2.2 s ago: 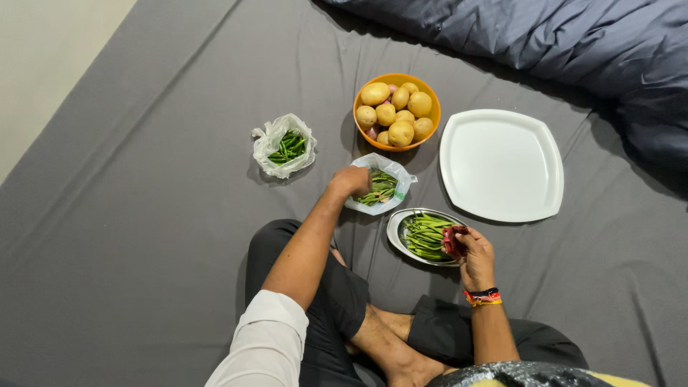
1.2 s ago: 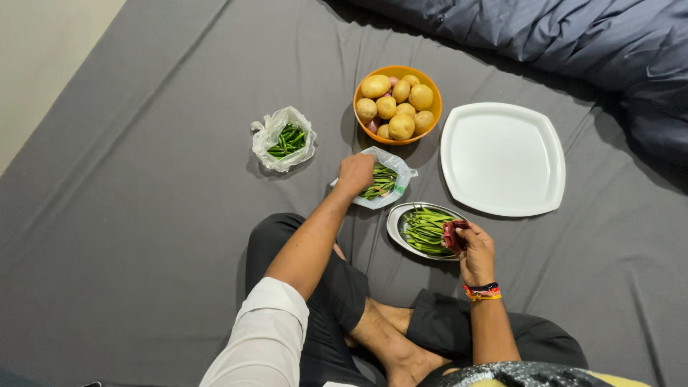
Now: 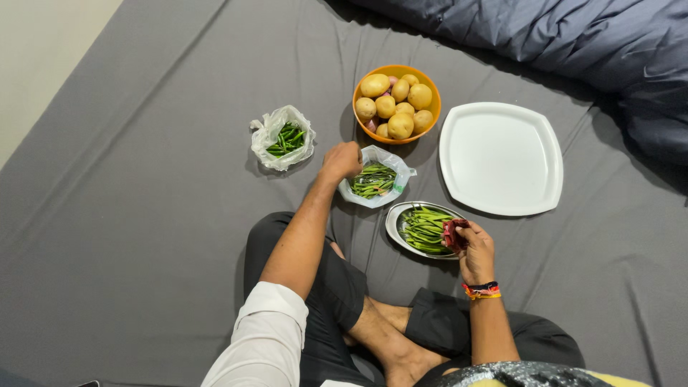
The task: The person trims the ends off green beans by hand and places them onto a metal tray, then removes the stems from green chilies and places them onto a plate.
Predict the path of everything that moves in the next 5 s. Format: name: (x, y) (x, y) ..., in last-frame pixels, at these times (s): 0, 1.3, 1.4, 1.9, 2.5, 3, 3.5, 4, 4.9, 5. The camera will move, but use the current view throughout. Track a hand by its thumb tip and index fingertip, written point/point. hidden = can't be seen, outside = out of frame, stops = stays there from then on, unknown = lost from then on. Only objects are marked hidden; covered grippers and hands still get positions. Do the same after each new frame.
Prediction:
red onion peel: (454, 235) (453, 234) (453, 234) (452, 234) (452, 233) (450, 234) (439, 234) (428, 238) stops
left hand: (355, 165)/(358, 162) (360, 164)/(361, 161) (361, 162)/(362, 161) (361, 163)/(363, 162) (364, 164)/(364, 162) (365, 169)/(363, 166) (419, 226)/(420, 228) (424, 218)/(423, 216) stops
right hand: (460, 228)/(454, 222) (460, 227)/(453, 221) (459, 227)/(452, 220) (458, 227)/(453, 221) (458, 227)/(452, 221) (462, 228)/(453, 221) (452, 225)/(438, 221) (433, 232)/(427, 226) stops

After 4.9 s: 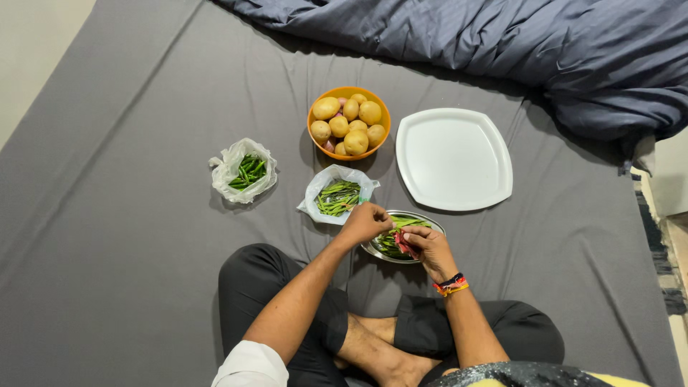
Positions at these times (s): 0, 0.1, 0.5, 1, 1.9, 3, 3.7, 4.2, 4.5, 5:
green bean: (398, 229) (398, 229) (401, 222) (402, 228) (399, 223) (398, 222) (398, 224) (396, 215) (394, 214) (400, 221)
left hand: (392, 224)/(388, 226) (395, 225)/(390, 226) (393, 220)/(390, 221) (399, 232)/(398, 228) (392, 220)/(391, 221) (392, 216)/(390, 215) (393, 217)/(392, 217) (403, 219)/(398, 222) (391, 211)/(395, 210) (393, 231)/(399, 214)
right hand: (408, 234)/(402, 231) (407, 234)/(402, 230) (411, 231)/(406, 228) (408, 232)/(404, 228) (408, 231)/(405, 227) (407, 231)/(404, 227) (408, 231)/(405, 227) (408, 232)/(404, 227) (422, 225)/(409, 224) (412, 230)/(403, 227)

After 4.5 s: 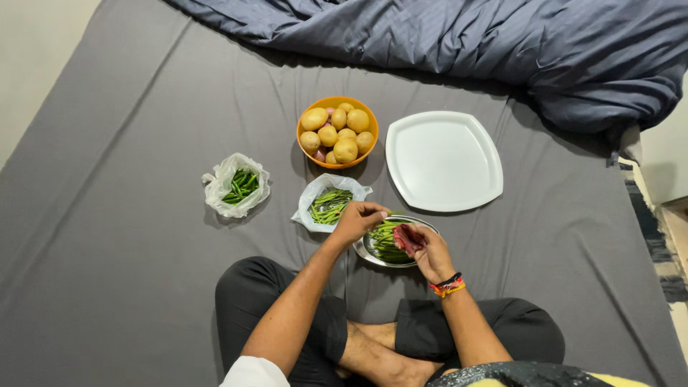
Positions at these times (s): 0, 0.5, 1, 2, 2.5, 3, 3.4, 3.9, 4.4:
red onion peel: (406, 239) (399, 246) (397, 245) (402, 243) (400, 245) (401, 245) (402, 243) (428, 232) (425, 234)
left hand: (386, 215)/(390, 213) (389, 235)/(394, 218) (386, 223)/(386, 223) (389, 224)/(387, 223) (387, 224)/(385, 222) (390, 228)/(388, 226) (386, 223)/(383, 223) (375, 207)/(373, 207) (398, 235)/(388, 228)
right hand: (417, 227)/(404, 227) (408, 233)/(398, 230) (402, 235)/(395, 230) (403, 232)/(399, 231) (401, 234)/(397, 231) (402, 234)/(398, 230) (403, 233)/(400, 230) (431, 223)/(429, 220) (430, 224)/(428, 222)

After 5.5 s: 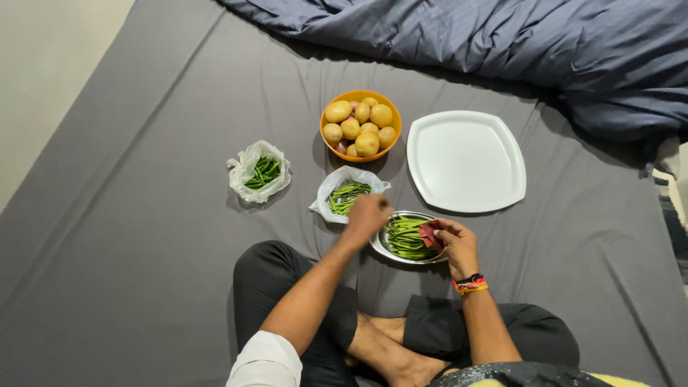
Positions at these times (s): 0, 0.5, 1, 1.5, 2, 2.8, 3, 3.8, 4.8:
red onion peel: (431, 234) (432, 230) (431, 232) (431, 234) (433, 233) (430, 232) (432, 232) (422, 237) (413, 244)
green bean: hidden hidden hidden hidden hidden (364, 190) (391, 209) (410, 226) (407, 229)
left hand: (390, 208)/(387, 202) (344, 202)/(345, 196) (341, 200)/(341, 191) (336, 195)/(336, 194) (338, 198)/(339, 197) (364, 188)/(364, 186) (386, 211)/(389, 205) (403, 221)/(398, 219) (404, 224)/(401, 227)
right hand: (439, 232)/(435, 221) (437, 229)/(436, 218) (436, 230)/(436, 221) (437, 231)/(436, 222) (436, 231)/(437, 222) (438, 228)/(432, 220) (440, 224)/(433, 219) (426, 229)/(422, 226) (414, 234)/(411, 232)

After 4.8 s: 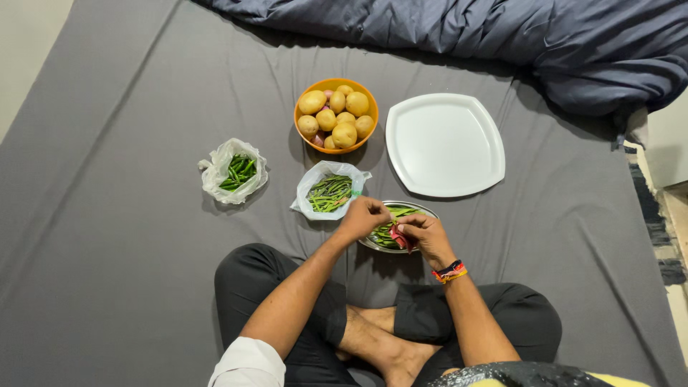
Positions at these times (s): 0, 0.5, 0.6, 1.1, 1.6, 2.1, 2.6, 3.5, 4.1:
red onion peel: (401, 235) (402, 235) (401, 235) (402, 234) (405, 232) (407, 228) (400, 235) (408, 232) (426, 222)
green bean: (394, 220) (395, 219) (393, 218) (394, 215) (386, 200) (402, 212) (400, 213) (398, 220) (397, 225)
right hand: (402, 225)/(399, 224) (402, 223)/(399, 222) (403, 224)/(401, 223) (403, 223)/(402, 222) (406, 220)/(404, 220) (420, 214)/(410, 214) (405, 222)/(399, 220) (408, 220)/(406, 218) (428, 211)/(427, 209)

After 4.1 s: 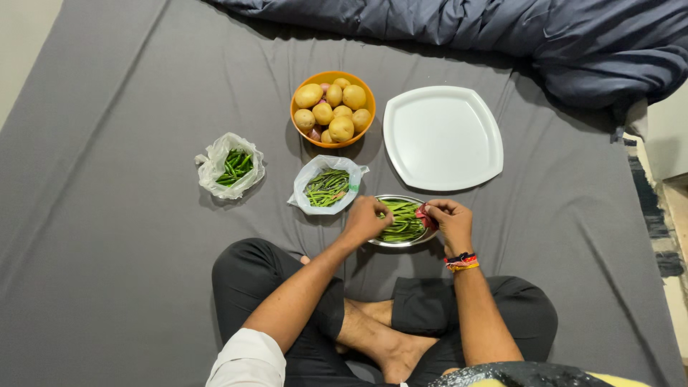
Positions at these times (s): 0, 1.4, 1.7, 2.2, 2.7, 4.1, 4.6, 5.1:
left hand: (392, 219)/(387, 215) (335, 211)/(336, 202) (314, 194)/(318, 186) (314, 198)/(320, 184) (318, 193)/(320, 190) (317, 195)/(323, 187) (318, 193)/(324, 188) (327, 187)/(329, 185)

